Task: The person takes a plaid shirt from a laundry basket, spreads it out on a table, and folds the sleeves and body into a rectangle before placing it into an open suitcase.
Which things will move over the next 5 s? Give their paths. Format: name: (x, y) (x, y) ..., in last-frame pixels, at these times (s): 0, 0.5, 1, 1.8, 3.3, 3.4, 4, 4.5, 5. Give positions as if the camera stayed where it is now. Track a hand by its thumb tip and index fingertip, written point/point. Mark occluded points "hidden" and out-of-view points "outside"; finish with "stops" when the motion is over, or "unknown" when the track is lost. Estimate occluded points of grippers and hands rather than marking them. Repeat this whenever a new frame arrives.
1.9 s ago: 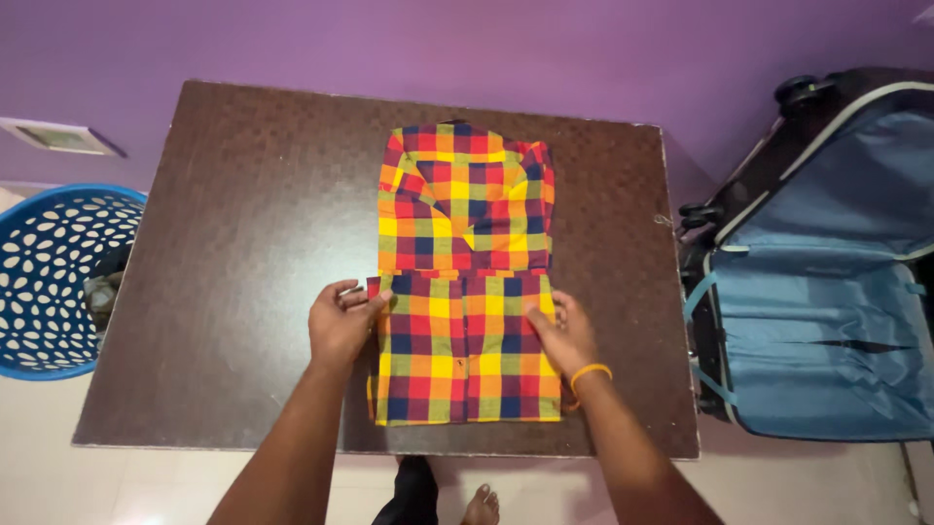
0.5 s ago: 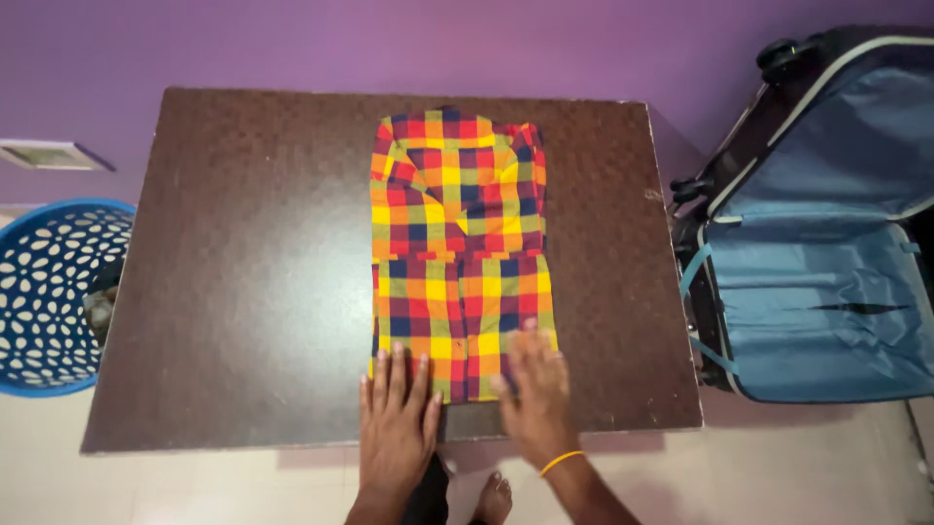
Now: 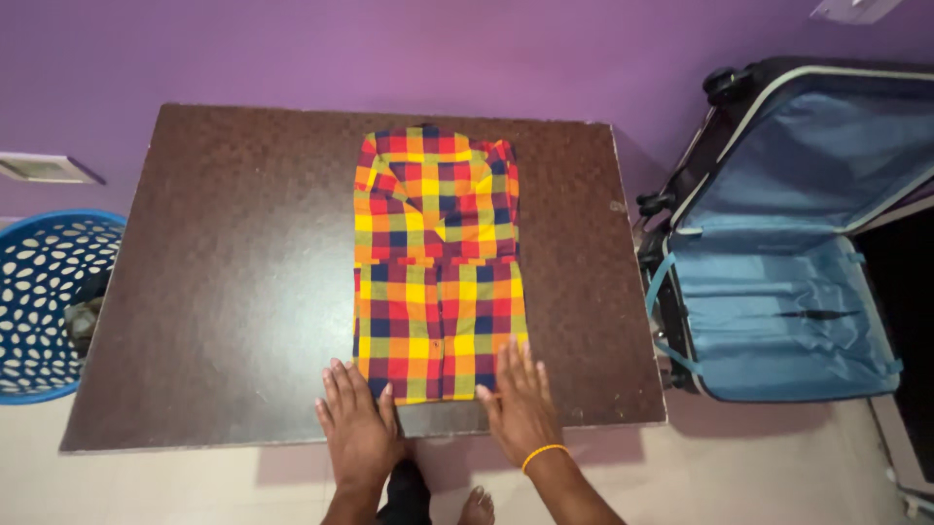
red, yellow and navy plaid shirt: (438, 264) (433, 266) (428, 264) (423, 279) (428, 310) (426, 319) (430, 326) (427, 314) (466, 292)
left hand: (387, 390)/(347, 364) (359, 280)/(348, 277) (338, 268)/(332, 264) (359, 181)/(333, 171) (346, 343)/(340, 353) (340, 342)/(344, 352) (368, 355)/(328, 359) (354, 338)/(350, 326) (331, 277)/(318, 277)
right hand: (487, 388)/(512, 345) (503, 290)/(517, 274) (498, 284)/(509, 288) (481, 182)/(504, 183) (509, 334)/(514, 346) (508, 339)/(508, 346) (516, 348)/(546, 323) (425, 261)/(442, 218) (514, 316)/(511, 319)

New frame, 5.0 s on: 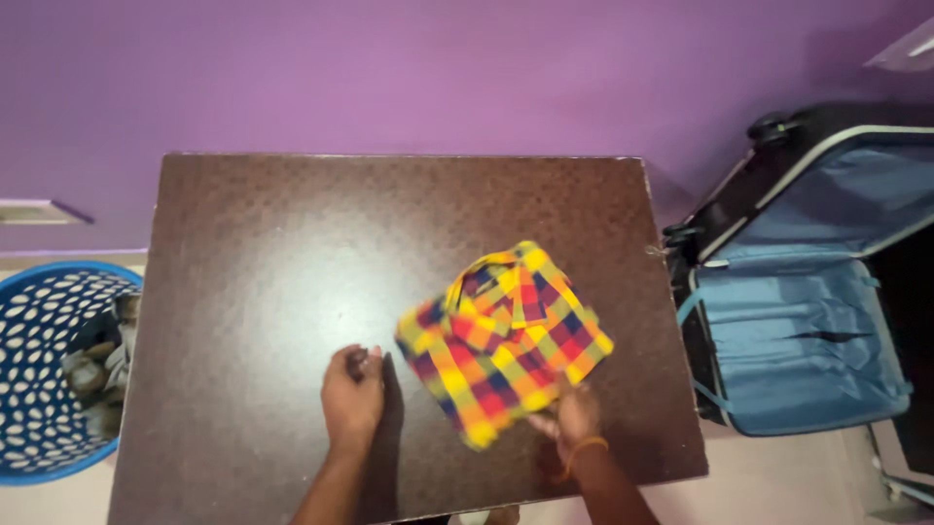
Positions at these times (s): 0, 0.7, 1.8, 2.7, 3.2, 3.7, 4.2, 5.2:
red, yellow and navy plaid shirt: (504, 344) (491, 324) (469, 320) (485, 309) (481, 316) (483, 301) (480, 305) (709, 231)
left hand: (371, 350)/(354, 348) (422, 282)/(402, 278) (414, 331)/(390, 341) (417, 280)/(384, 276) (390, 268)/(393, 274) (447, 327)/(423, 295) (422, 315)/(381, 304) (572, 99)/(661, 113)
right hand: (561, 374)/(553, 373) (554, 291)/(569, 294) (545, 273)/(545, 275) (542, 308)/(577, 291) (554, 262)/(543, 267) (518, 311)/(538, 270) (548, 313)/(576, 297) outside/(809, 220)

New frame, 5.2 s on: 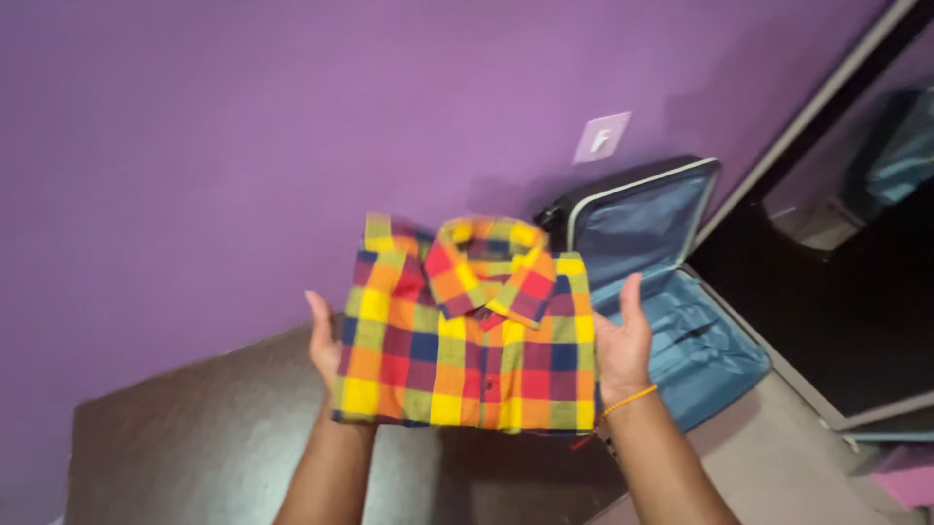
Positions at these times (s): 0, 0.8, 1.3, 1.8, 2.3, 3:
red, yellow and navy plaid shirt: (470, 330) (723, 327) (732, 374) (716, 379) (716, 382) (701, 376)
left hand: (310, 286)/(395, 264) (656, 260)/(659, 264) (684, 339)/(681, 318) (687, 348)/(684, 319) (692, 380)/(685, 339) (670, 394)/(663, 372)
right hand: (637, 275)/(551, 286) (865, 351)/(797, 336) (786, 404)/(783, 391) (736, 410)/(733, 414) (724, 406)/(757, 396) (702, 442)/(724, 433)

